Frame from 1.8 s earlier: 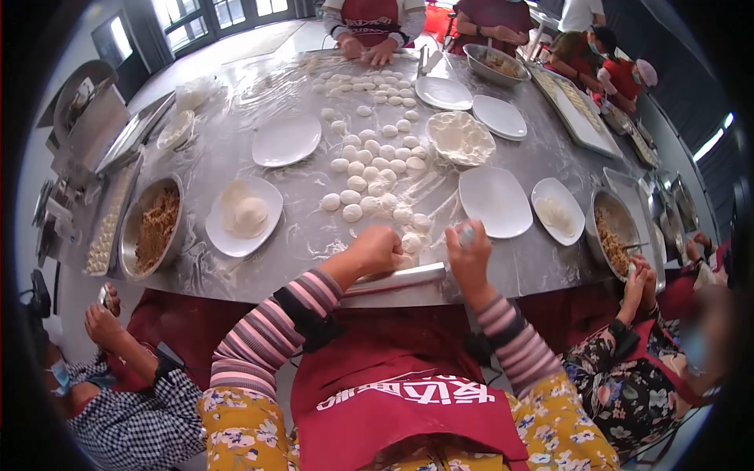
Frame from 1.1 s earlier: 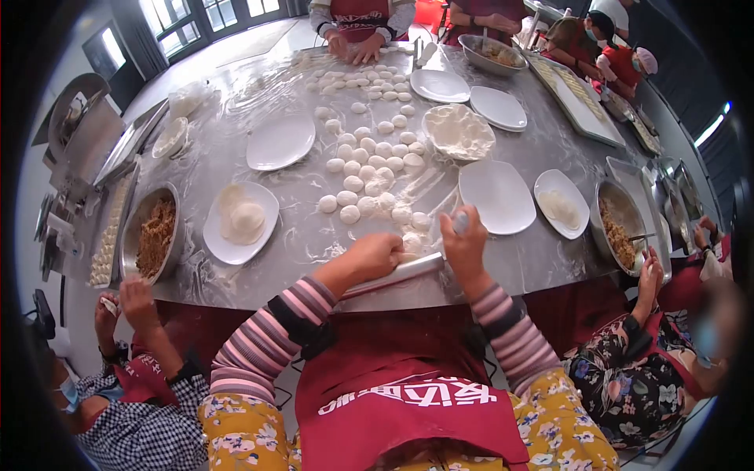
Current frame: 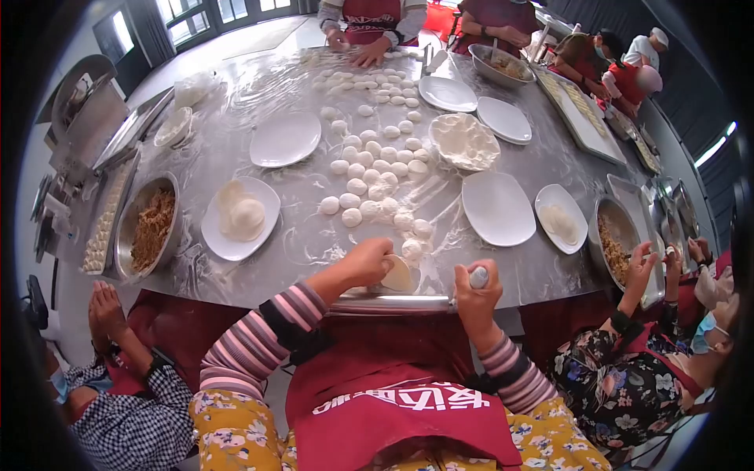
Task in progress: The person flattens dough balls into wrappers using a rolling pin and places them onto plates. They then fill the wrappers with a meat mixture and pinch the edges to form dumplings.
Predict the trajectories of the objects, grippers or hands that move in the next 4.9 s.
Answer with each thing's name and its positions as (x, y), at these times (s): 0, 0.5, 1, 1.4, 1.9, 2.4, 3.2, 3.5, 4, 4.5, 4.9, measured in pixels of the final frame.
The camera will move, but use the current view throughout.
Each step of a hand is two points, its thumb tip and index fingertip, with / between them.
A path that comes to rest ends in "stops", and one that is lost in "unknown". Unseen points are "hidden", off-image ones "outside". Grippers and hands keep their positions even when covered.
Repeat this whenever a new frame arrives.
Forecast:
metal rolling pin with upright handle: (398, 304) (397, 305) (405, 307) (404, 306) (395, 289) (403, 277) (404, 271) (398, 299) (398, 290) (400, 279) (395, 293)
white dough piece: (398, 276) (398, 281) (399, 275) (500, 215) stops
white dough piece: (411, 248) (411, 248) (411, 248) (415, 250) (393, 272) (409, 256) (409, 253) (403, 275) (407, 272) (408, 264) (402, 275)
left hand: (392, 264)/(389, 262) (386, 269)/(387, 266) (414, 260)/(411, 253) (417, 254)/(414, 240) (392, 264)/(387, 258) (402, 260)/(398, 258) (402, 259)/(399, 256) (392, 269)/(388, 266) (395, 272)/(391, 270) (398, 264)/(395, 264) (392, 266)/(389, 263)
right hand: (456, 260)/(468, 262) (457, 262)/(468, 264) (459, 282)/(475, 283) (457, 280)/(473, 282) (452, 238)/(465, 242) (446, 227)/(459, 226) (441, 218)/(456, 217) (455, 259)/(468, 259) (454, 244)/(468, 245) (449, 228)/(462, 229) (454, 254)/(467, 256)

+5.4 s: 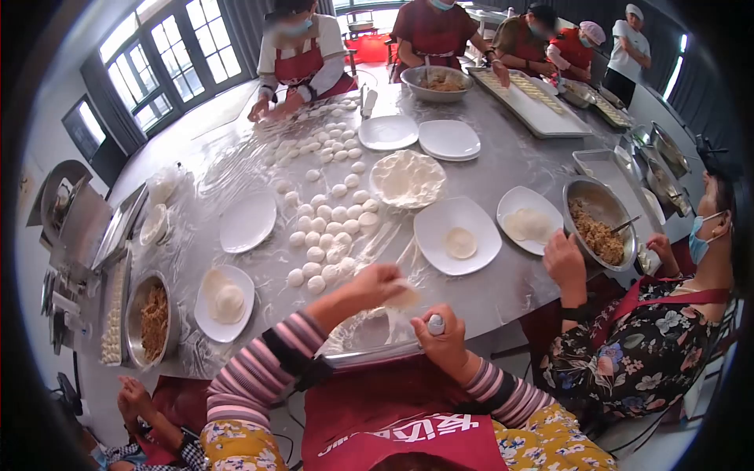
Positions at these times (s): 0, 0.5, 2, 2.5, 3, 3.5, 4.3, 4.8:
metal rolling pin with upright handle: (379, 354) (373, 356) (372, 323) (386, 338) (380, 334) (373, 321) (374, 326) (373, 320)
white dough piece: (403, 296) (462, 220) stops
white dough piece: (383, 290) (385, 301) (373, 302) (373, 317) (376, 314) (378, 299) (387, 305) (381, 306)
left hand: (404, 288)/(401, 289) (377, 309)/(373, 300) (369, 306)/(367, 304) (368, 313)/(365, 312) (370, 316)/(364, 315) (377, 303)/(370, 307) (375, 311)/(371, 309) (371, 312)/(370, 310)
right hand: (413, 322)/(428, 318) (413, 318)/(426, 315) (391, 267)/(404, 258) (410, 287)/(424, 277) (406, 280)/(420, 272) (397, 259)/(406, 253) (407, 267)/(419, 265) (404, 263)/(415, 261)

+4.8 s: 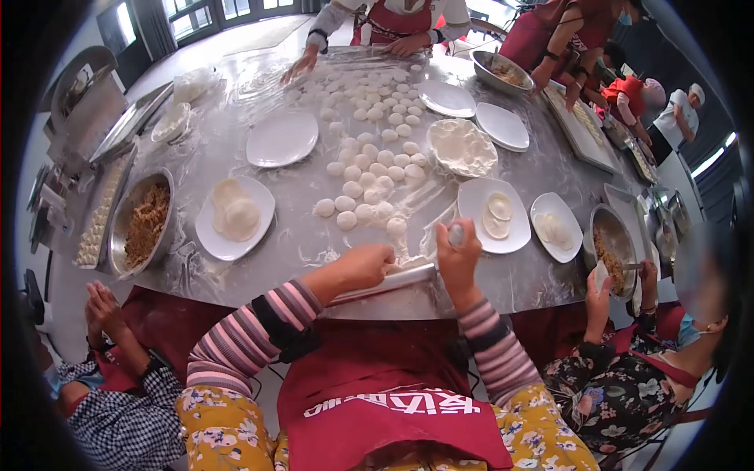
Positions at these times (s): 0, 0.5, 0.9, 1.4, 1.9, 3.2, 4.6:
metal rolling pin with upright handle: (394, 280) (404, 307) (398, 305) (387, 296) (393, 277) (386, 299) (399, 306)
white dough piece: (395, 267) (457, 222) (481, 204) stops
white dough piece: (397, 225) (392, 217) (389, 210) (389, 272) (401, 257) (400, 275) (419, 270)
left hand: (389, 271)/(388, 269) (463, 213)/(460, 214) (392, 244)/(393, 235) (387, 266)/(383, 261) (395, 261)/(390, 258) (392, 266)/(388, 266) (421, 253)/(417, 250)
right hand: (443, 230)/(456, 231) (447, 281)/(464, 280) (449, 275)/(464, 277) (444, 250)/(458, 250) (439, 227)/(452, 229) (445, 250)/(459, 251) (447, 280)/(463, 278)

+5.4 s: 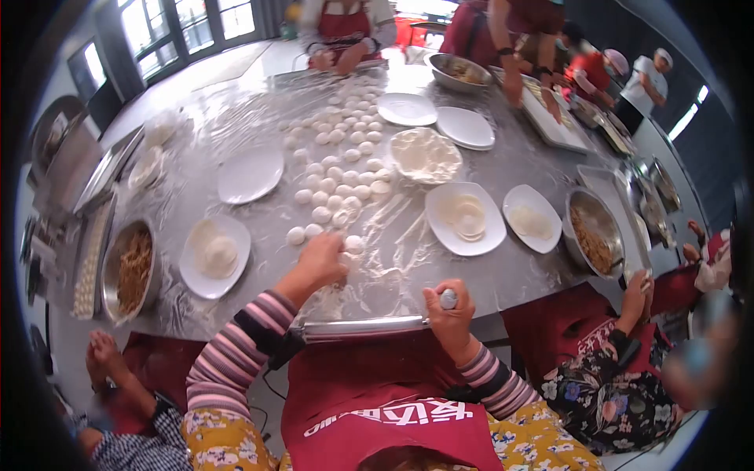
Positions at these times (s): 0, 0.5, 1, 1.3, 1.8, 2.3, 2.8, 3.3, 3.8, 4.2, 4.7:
metal rolling pin with upright handle: (368, 326) (368, 302) (370, 307) (367, 318) (369, 310) (374, 297) (373, 293) (369, 294) (373, 323) (372, 319) (372, 295)
white dough piece: (336, 245) (376, 274) (378, 284) (381, 291) (384, 292) (386, 277) (383, 273) (374, 277) (457, 213) stops
white dough piece: (353, 245) (354, 245) (354, 245) (354, 245) (354, 245) (354, 245) (354, 245) (354, 245) (366, 267) (376, 287) (387, 275)
left hand: (341, 264)/(336, 249) (370, 281)/(366, 278) (373, 288)/(371, 285) (365, 281)/(363, 281) (369, 292)/(368, 288) (376, 282)/(375, 281) (376, 277)/(371, 276) (368, 279)/(366, 281) (387, 226)/(379, 218) (377, 277)/(373, 267) (374, 280)/(371, 274)
right hand: (425, 291)/(439, 292) (412, 247)/(425, 249) (415, 255)/(428, 254) (419, 272)/(433, 269) (418, 259)/(431, 257) (408, 239)/(419, 239) (403, 236)/(415, 234) (406, 235)/(419, 234) (425, 287)/(441, 287) (423, 276)/(438, 275) (403, 240)/(417, 236)

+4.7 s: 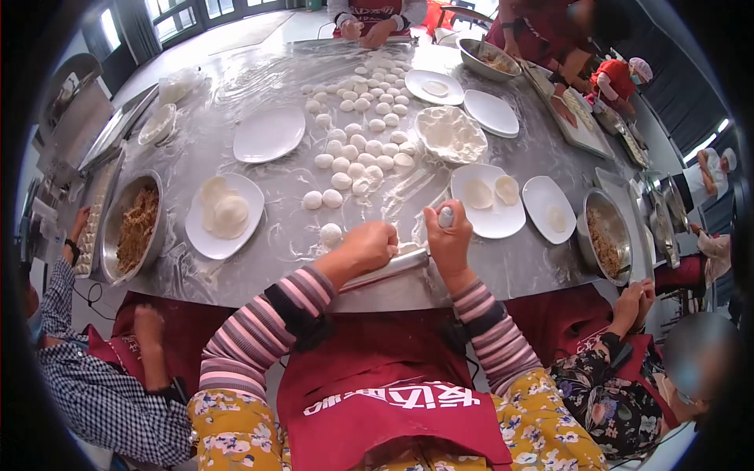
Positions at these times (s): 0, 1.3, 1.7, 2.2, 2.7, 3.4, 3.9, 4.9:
metal rolling pin with upright handle: (389, 267) (384, 290) (384, 284) (384, 291) (383, 296) (413, 298) (395, 297) (398, 274)
white dough piece: (404, 248) (394, 263) (394, 264) (397, 266) (393, 271) (459, 212) (474, 202) (474, 202)
white dough piece: (331, 234) (331, 234) (331, 234) (331, 234) (331, 234) (337, 237) (342, 239) (384, 249)
left hand: (391, 252)/(388, 246) (385, 250)/(381, 249) (387, 254)/(383, 251) (387, 254)/(384, 251) (380, 260)/(381, 258) (450, 205)/(445, 200) (342, 244)/(336, 234) (382, 255)/(376, 251)
right hand: (427, 214)/(441, 212) (440, 243)/(455, 242) (440, 231)/(453, 230) (446, 245)/(457, 245) (444, 254)/(457, 254) (446, 257)/(461, 258) (442, 262)/(455, 261) (424, 219)/(441, 212)

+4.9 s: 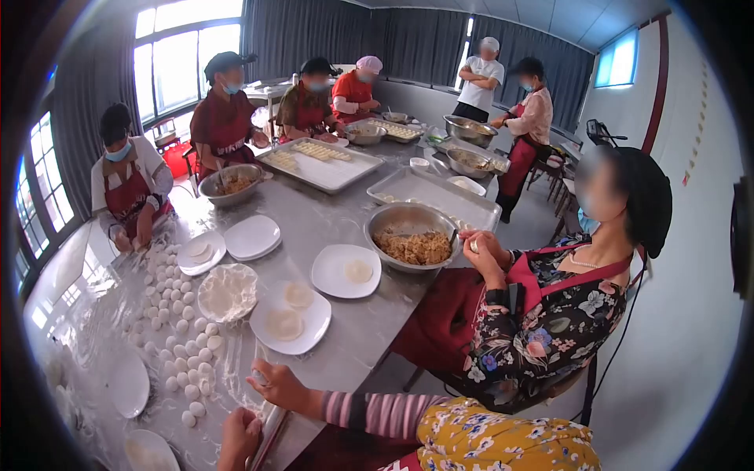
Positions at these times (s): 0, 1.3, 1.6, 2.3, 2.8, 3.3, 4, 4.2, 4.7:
metal rolling pin with upright handle: (271, 431) (260, 435) (263, 433) (271, 447) (273, 457) (282, 454) (314, 457) (313, 457) (289, 459)
white dough piece: (258, 416) (257, 412) (262, 414) (267, 427) (266, 435) (272, 430) hidden hidden hidden
white dough piece: (188, 418) (188, 418) (188, 418) (188, 418) (188, 418) (188, 418) (225, 433) (237, 437) (271, 446)
left hand: (257, 423)/(253, 423) (259, 420)/(256, 418) (260, 421)/(257, 422) (256, 420)/(254, 419) (251, 427)/(252, 424) (257, 429)/(256, 429) (232, 453)/(215, 443) (229, 453)/(214, 449) (269, 446)/(265, 444)
right hand: (250, 383)/(255, 369) (242, 377)/(248, 366) (249, 380)/(255, 370) (269, 391)/(274, 388) (270, 399)/(277, 395) (293, 414)/(277, 405) (296, 429)/(301, 416) (297, 426)/(304, 417) (272, 412)/(278, 399)

